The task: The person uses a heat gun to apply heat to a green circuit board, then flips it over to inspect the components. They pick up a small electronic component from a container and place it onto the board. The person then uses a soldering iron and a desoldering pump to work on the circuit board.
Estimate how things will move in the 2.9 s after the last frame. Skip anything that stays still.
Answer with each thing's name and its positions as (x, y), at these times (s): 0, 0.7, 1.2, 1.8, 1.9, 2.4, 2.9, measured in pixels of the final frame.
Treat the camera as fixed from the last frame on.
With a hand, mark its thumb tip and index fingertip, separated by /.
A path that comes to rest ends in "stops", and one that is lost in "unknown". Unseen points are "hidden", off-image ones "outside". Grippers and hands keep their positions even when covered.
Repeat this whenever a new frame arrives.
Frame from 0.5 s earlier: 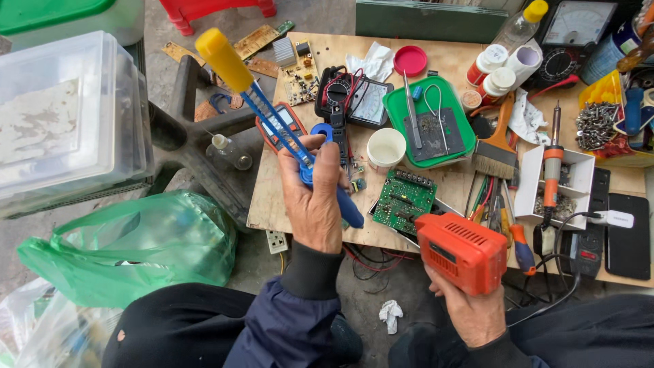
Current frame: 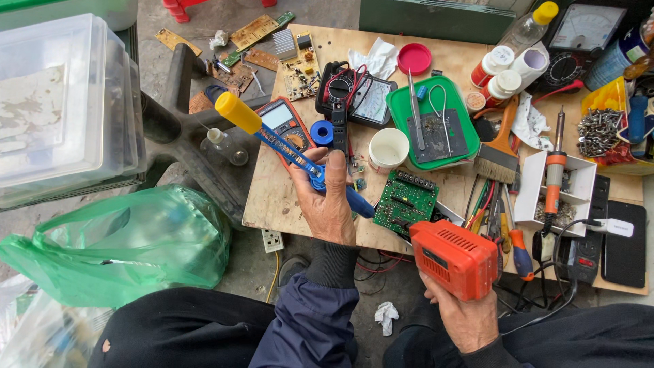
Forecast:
blue desoldering pump with yellow cap: (294, 156) (293, 160) (295, 160) (297, 159) (297, 158) (302, 153) (315, 140)
left hand: (336, 157)/(326, 154) (327, 157)/(324, 157) (327, 157)/(325, 157) (328, 154)/(324, 153) (328, 153)/(324, 152) (331, 149)/(329, 149) (346, 140)/(342, 138)

